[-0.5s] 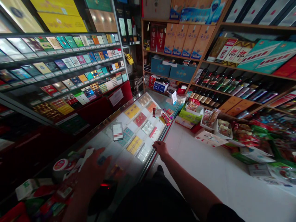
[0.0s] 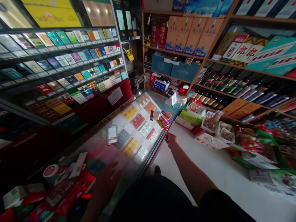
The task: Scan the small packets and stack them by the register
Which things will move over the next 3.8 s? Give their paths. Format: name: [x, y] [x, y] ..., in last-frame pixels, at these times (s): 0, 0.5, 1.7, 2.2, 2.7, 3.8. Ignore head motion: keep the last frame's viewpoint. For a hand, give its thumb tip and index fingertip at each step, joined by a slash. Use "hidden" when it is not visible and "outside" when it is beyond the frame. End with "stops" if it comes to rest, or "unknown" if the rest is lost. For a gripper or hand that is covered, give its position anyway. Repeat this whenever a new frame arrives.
long red snack stick packet: [164, 123] [164, 125] [149, 146] [138, 151] [117, 161] [104, 175]
left hand: [119, 171]/[119, 165] [122, 165]/[121, 161] [137, 143]/[139, 143] [127, 150]/[125, 151] [102, 164]/[102, 163] [88, 178]/[88, 177]
right hand: [165, 132]/[167, 134] [164, 125]/[166, 128] [159, 151]/[159, 152] [148, 151]/[150, 153] [130, 158]/[131, 159] [114, 174]/[118, 172]

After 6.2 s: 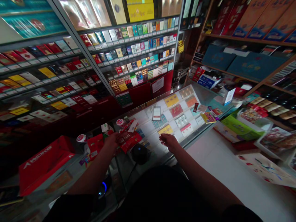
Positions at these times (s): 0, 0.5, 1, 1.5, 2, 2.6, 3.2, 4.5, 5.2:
dark red snack bar: [196, 107] [196, 107] [196, 107] [196, 105] [190, 110] [186, 115] [189, 122] [169, 132] [156, 134]
left hand: [119, 133]/[118, 132] [127, 129]/[126, 128] [152, 126]/[150, 126] [165, 130]/[162, 131] [170, 128]/[166, 130] [179, 123]/[176, 125] [187, 114]/[183, 116] [164, 129]/[161, 129] [147, 128]/[147, 127]
right hand: [162, 134]/[161, 135] [170, 131]/[169, 131] [189, 118]/[190, 114] [190, 115]/[192, 109] [190, 115]/[193, 112] [191, 119]/[192, 121] [198, 120]/[198, 125] [179, 134]/[180, 137] [164, 136]/[165, 138]

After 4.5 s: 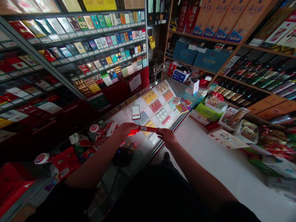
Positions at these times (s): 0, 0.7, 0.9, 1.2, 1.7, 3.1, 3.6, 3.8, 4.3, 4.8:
dark red snack bar: [148, 129] [134, 134] [132, 135] [130, 138] [128, 137] hidden hidden hidden hidden hidden
left hand: [141, 127]/[138, 128] [125, 130]/[125, 128] unknown
right hand: [156, 129]/[158, 131] [143, 134]/[144, 136] [142, 136]/[142, 137] [140, 138]/[141, 139] [137, 136]/[138, 138] [141, 134]/[141, 134] [150, 128]/[150, 129] [159, 123]/[159, 124] [177, 105]/[178, 103] [179, 103]/[180, 100]

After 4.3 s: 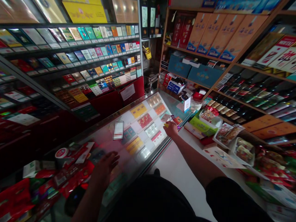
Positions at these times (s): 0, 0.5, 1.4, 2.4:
small white box: [166, 118] [166, 118] [166, 117] [143, 137]
left hand: [115, 155]/[114, 154] [149, 132]/[148, 131] [163, 117]/[165, 119] [137, 136]/[138, 138]
right hand: [165, 127]/[166, 123] [167, 122]/[170, 120] [168, 122]/[167, 118] [146, 142]/[144, 136]

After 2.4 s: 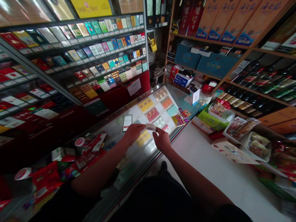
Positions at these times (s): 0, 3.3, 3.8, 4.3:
small white box: [151, 128] hidden [78, 142] [78, 142]
right hand: [154, 133]/[152, 128] [113, 155]/[111, 154] [117, 155]/[115, 155] [125, 155]/[124, 156]

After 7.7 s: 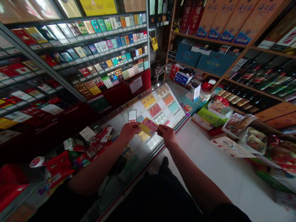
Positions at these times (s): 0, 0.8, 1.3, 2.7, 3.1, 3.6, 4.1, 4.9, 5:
yellow and pink candy packet: [148, 127] [127, 135] [120, 136] [99, 136] [86, 136] [80, 136] stops
left hand: [142, 129]/[142, 125] [117, 136]/[119, 135] [109, 130]/[114, 134] [93, 134]/[95, 134] [80, 133]/[81, 133] [77, 131]/[78, 133] [78, 132]/[78, 133] unknown
right hand: [157, 127]/[158, 126] [134, 137]/[134, 135] [126, 138]/[126, 138] [110, 137]/[110, 138] [97, 136]/[97, 139] [91, 137]/[91, 139] [90, 138]/[92, 139] [123, 139]/[123, 137] [126, 139]/[126, 137]

